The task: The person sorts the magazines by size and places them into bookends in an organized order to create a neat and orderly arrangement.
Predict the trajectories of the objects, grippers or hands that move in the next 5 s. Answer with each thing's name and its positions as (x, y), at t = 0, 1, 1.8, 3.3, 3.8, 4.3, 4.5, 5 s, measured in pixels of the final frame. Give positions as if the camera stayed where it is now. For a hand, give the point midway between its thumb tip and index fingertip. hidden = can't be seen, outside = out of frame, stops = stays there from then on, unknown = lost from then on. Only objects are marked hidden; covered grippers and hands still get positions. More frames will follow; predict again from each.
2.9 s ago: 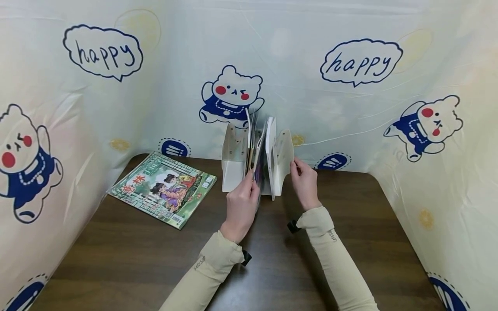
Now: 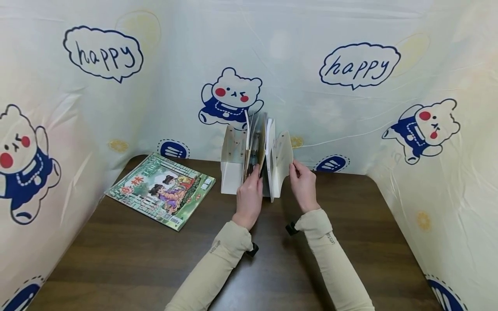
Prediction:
left hand: (253, 172) (246, 190) (244, 193) (238, 202) (239, 203) (236, 205) (233, 205) (212, 199)

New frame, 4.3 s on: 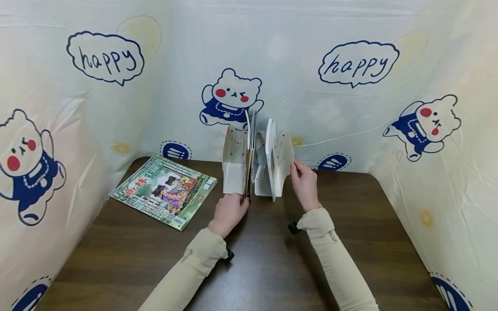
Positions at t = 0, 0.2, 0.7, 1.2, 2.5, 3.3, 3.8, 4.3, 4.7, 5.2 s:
left hand: (238, 204) (235, 204) (214, 198) (191, 194) (138, 195) (113, 203) (114, 202) (117, 199) (115, 197) (126, 198)

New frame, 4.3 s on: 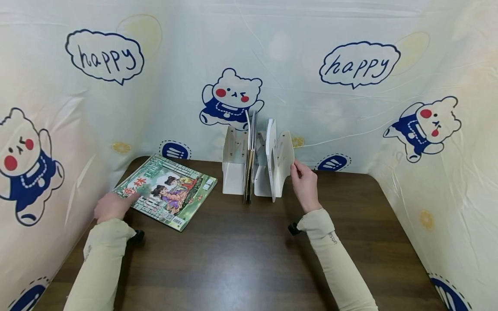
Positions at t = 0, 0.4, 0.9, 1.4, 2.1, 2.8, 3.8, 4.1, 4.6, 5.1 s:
green illustrated magazine: (164, 190) (164, 190) (163, 189) (163, 188) (162, 186) (160, 173) (169, 166) (171, 169) (176, 173) (187, 177)
left hand: (116, 199) (114, 196) (125, 198) (135, 189) (143, 189) (144, 180) (156, 178) (157, 180) (161, 185) (170, 191)

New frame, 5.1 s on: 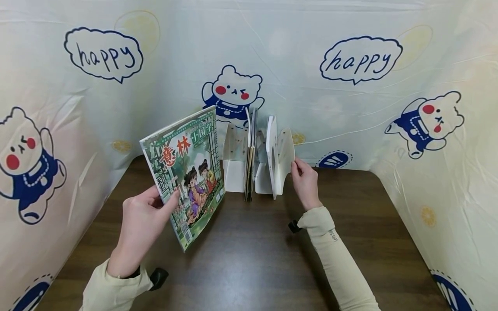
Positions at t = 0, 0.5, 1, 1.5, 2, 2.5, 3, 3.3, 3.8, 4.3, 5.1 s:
green illustrated magazine: (187, 175) (198, 175) (212, 169) (221, 161) (225, 157) (222, 159) (224, 151) stops
left hand: (170, 189) (180, 191) (195, 184) (206, 176) (211, 172) (209, 173) (213, 169) (214, 168) (215, 168) stops

